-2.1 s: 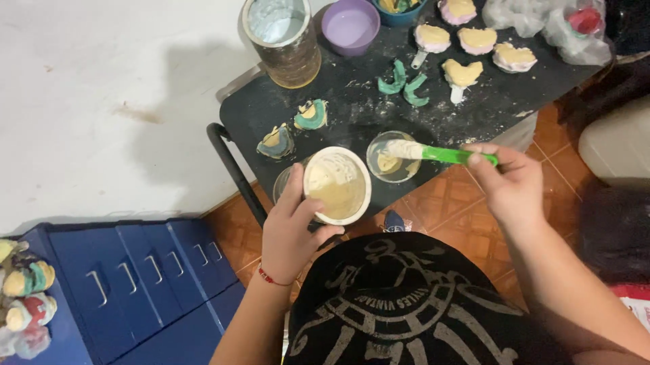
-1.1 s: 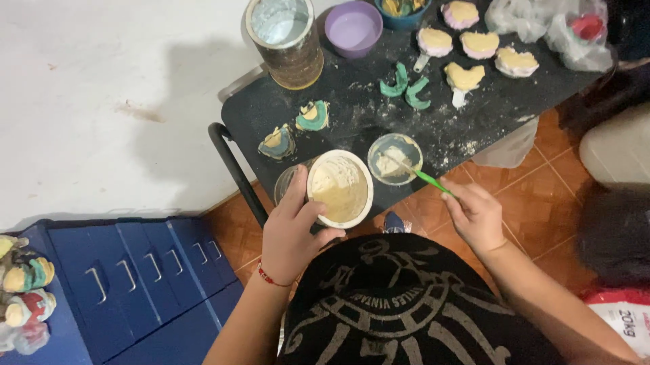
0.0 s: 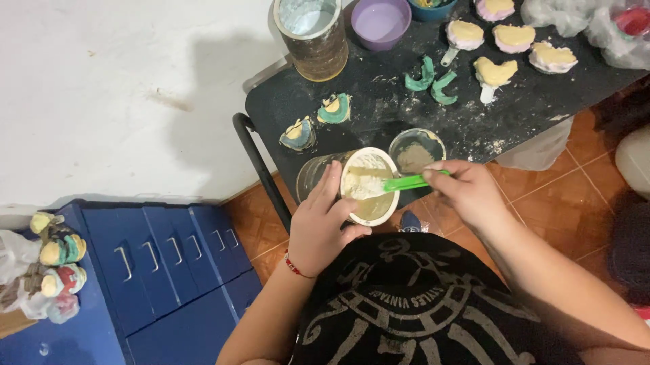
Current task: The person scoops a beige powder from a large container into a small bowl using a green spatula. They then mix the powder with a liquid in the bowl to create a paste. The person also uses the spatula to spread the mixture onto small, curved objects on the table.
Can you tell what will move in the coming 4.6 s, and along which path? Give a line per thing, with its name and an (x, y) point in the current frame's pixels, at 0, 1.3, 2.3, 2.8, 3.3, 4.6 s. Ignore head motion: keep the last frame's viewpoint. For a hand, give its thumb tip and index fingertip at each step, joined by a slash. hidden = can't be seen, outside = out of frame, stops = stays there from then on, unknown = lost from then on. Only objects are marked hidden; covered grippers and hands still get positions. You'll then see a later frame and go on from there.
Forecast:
large canister of beige powder: (351, 186) (344, 183) (252, 68) stops
green spatula: (398, 184) (444, 167) (449, 145) (393, 110) (336, 160) (380, 154)
purple plastic bowl: (381, 21) (381, 21) (381, 21) (381, 21) (381, 17) (472, 123)
left hand: (374, 227)/(351, 205) (359, 222)/(335, 205) (268, 85)/(241, 85) (427, 172)/(425, 137) (367, 195)/(358, 177) (389, 197)/(390, 180)
right hand: (427, 178)/(422, 174) (469, 191)/(468, 179) (481, 173)/(473, 157) (420, 142)/(410, 139) (397, 48)/(403, 26) (485, 162)/(500, 151)

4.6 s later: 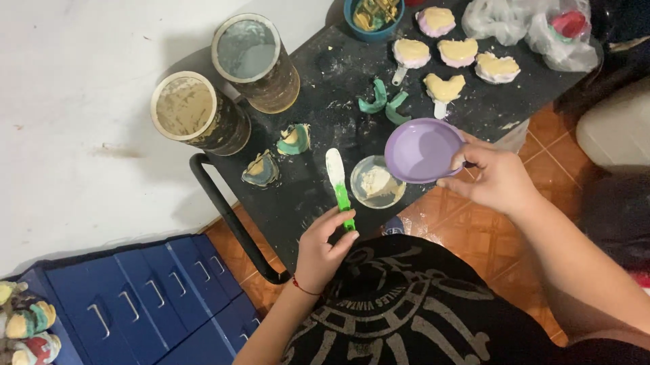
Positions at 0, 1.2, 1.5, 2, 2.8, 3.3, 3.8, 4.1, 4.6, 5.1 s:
green spatula: (340, 189) (340, 197) (339, 197) (309, 205) (348, 174) (411, 171) (401, 198) (395, 183) (401, 177) (399, 191)
purple plastic bowl: (425, 151) (422, 155) (424, 146) (340, 62) (324, 52) stops
left hand: (354, 232)/(354, 213) (353, 241)/(353, 220) (353, 242)/(353, 221) (334, 246)/(329, 226) (351, 217)/(340, 218) (374, 223)/(344, 173) (393, 215)/(357, 158) (392, 212)/(359, 155) stops
right hand: (444, 184)/(456, 172) (443, 184)/(457, 176) (444, 178)/(459, 168) (347, 88)/(364, 83) (363, 189)/(335, 181) (417, 172)/(405, 165) (394, 208)/(387, 202) (390, 191)/(387, 183) (397, 184)/(393, 181) (393, 197)/(387, 194)

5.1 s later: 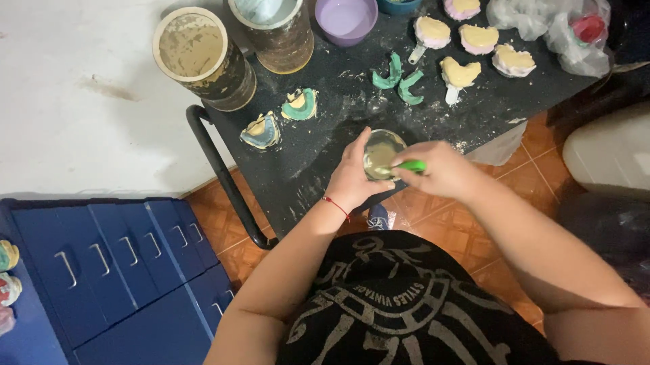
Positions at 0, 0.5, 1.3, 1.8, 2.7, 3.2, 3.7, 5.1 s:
green spatula: (404, 166) (391, 166) (409, 148) (375, 158) (307, 177) (329, 172) (401, 142) (418, 116)
small translucent mixing bowl: (384, 155) (383, 154) (375, 156) (371, 184) (308, 162) (328, 162) (388, 152) (360, 133)
left hand: (393, 184)/(367, 128) (393, 185)/(369, 129) (385, 194)/(356, 127) (341, 157)/(371, 140) (277, 156)/(288, 128) (296, 154)/(309, 130) (359, 148)/(364, 125) (331, 116)/(341, 100)
right hand: (398, 171)/(391, 168) (378, 174)/(377, 166) (428, 133)/(421, 134) (366, 155)/(357, 158) (337, 181)/(343, 191) (353, 165)/(356, 172) (436, 132)/(439, 139) (446, 114)/(441, 110)

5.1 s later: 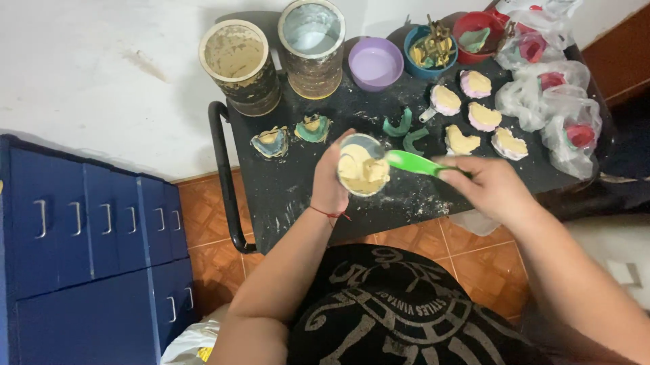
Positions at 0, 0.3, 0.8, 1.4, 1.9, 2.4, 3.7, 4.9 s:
green spatula: (416, 164) (382, 150) (390, 136) (377, 168) (377, 151) hidden (378, 149) (377, 166)
small translucent mixing bowl: (362, 165) (386, 182) (376, 163) (358, 157) (368, 164) (365, 160) (365, 159) (360, 154)
left hand: (340, 143)/(352, 132) (372, 157)/(381, 149) (361, 149)/(361, 137) (331, 145)/(341, 126) (347, 149)/(360, 133) (340, 144)/(350, 131) (342, 146)/(352, 130) (336, 139)/(345, 127)
right hand: (440, 169)/(437, 164) (396, 137)/(399, 141) (428, 132)/(420, 128) (407, 174)/(408, 185) (404, 149)/(403, 157) (398, 179)/(401, 188) (408, 150)/(409, 160) (406, 172)/(408, 182)

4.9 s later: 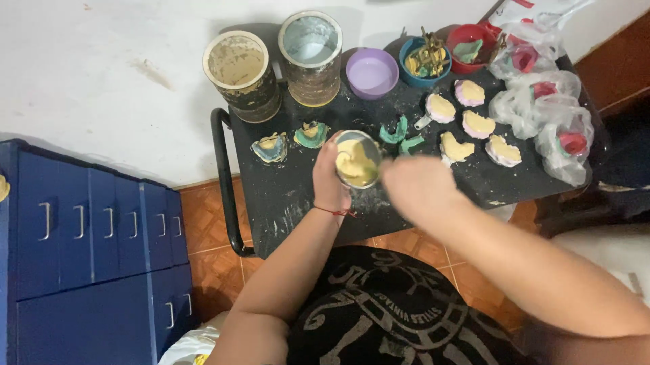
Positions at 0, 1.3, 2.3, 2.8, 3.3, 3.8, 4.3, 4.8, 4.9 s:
green spatula: (372, 170) (406, 186) (382, 191) (381, 165) (395, 147) (369, 174) (369, 173) (371, 171) (378, 151)
small translucent mixing bowl: (356, 159) (354, 168) (357, 169) (388, 191) (384, 174) (369, 163) stops
left hand: (333, 145)/(342, 134) (325, 145)/(350, 143) (324, 145)/(354, 146) (370, 160)/(390, 166) (371, 155)/(374, 147) (344, 147)/(360, 132) (349, 150)/(356, 135) (348, 151)/(349, 134) (351, 154)/(351, 135)
right hand: (399, 176)/(402, 186) (430, 191)/(424, 194) (402, 200)/(397, 191) (398, 153)/(393, 152) (424, 136)/(420, 130) (406, 189)/(393, 179) (405, 187)/(398, 181) (403, 177)/(394, 170) (412, 164)/(401, 149)

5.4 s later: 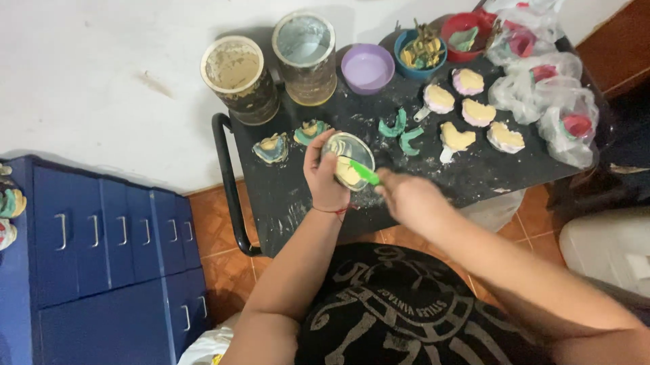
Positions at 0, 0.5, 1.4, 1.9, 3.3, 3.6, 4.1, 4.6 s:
green spatula: (363, 171) (361, 173) (364, 114) (364, 118) (376, 116) (344, 154) (363, 142) (344, 196)
small translucent mixing bowl: (347, 161) (315, 168) (313, 209) (311, 206) (305, 186) (332, 156) (333, 159) (319, 156)
left hand: (333, 153)/(331, 134) (295, 157)/(308, 155) (278, 204)/(295, 194) (275, 199)/(296, 188) (275, 180)/(289, 168) (298, 143)/(316, 134) (333, 156)/(322, 132) (309, 168)/(304, 137)
right hand: (377, 198)/(382, 190) (378, 181)/(369, 182) (376, 108)/(383, 114) (377, 121)/(376, 115) (384, 123)/(388, 117) (366, 157)/(357, 152) (392, 147)/(381, 139) (360, 207)/(342, 200)

